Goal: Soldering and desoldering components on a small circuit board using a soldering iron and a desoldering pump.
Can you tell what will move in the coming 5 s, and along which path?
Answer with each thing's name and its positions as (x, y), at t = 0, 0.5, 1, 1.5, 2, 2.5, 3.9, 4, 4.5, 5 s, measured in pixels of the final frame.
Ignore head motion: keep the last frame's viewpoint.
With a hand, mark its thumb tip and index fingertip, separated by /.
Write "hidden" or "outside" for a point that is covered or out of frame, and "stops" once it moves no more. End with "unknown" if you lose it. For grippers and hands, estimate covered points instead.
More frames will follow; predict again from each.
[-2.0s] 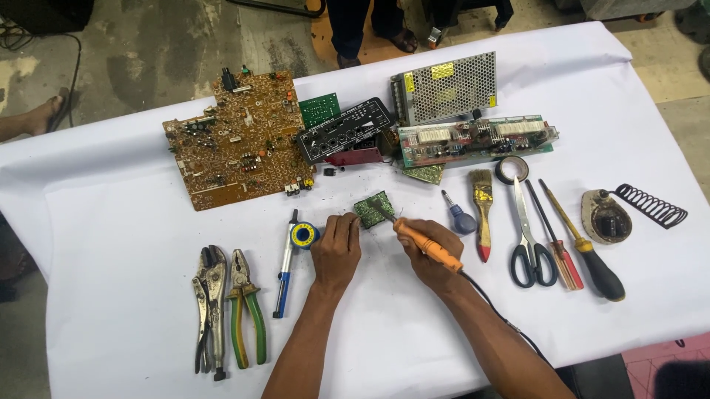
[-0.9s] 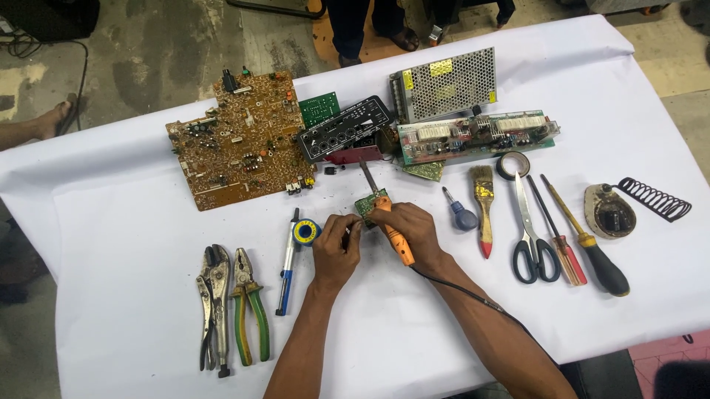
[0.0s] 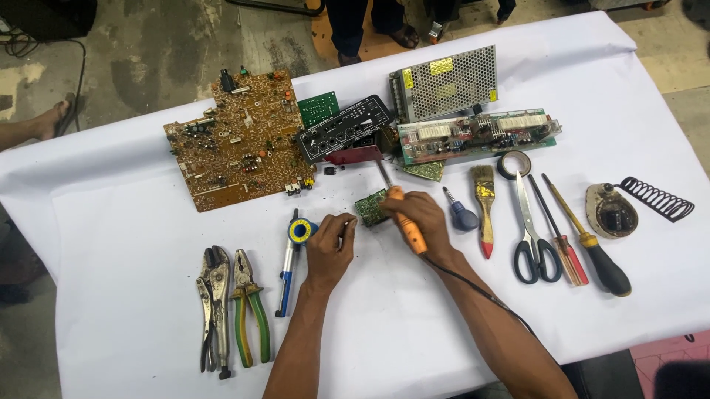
orange soldering iron: (405, 219) (436, 236) (428, 244) stops
right hand: (389, 209)/(383, 205) (418, 235)/(411, 215) (411, 235)/(415, 232) stops

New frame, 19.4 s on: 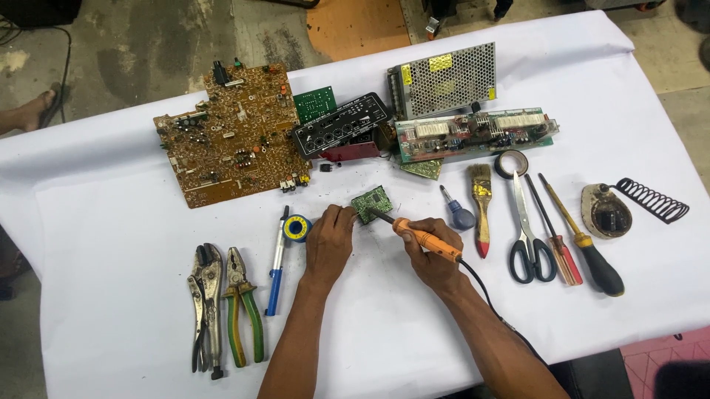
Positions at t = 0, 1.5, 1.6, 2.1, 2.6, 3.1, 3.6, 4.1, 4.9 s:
orange soldering iron: (424, 238) (421, 238) (420, 239) (417, 240) (417, 241) (436, 198) (434, 218) (423, 219) (421, 221)
right hand: (408, 229)/(415, 227) (405, 229)/(411, 227) (405, 229)/(411, 227) (405, 230)/(411, 228) (400, 231)/(407, 229) (418, 191)/(421, 190) (417, 212)/(426, 208) (403, 218)/(412, 213) (402, 220)/(411, 215)

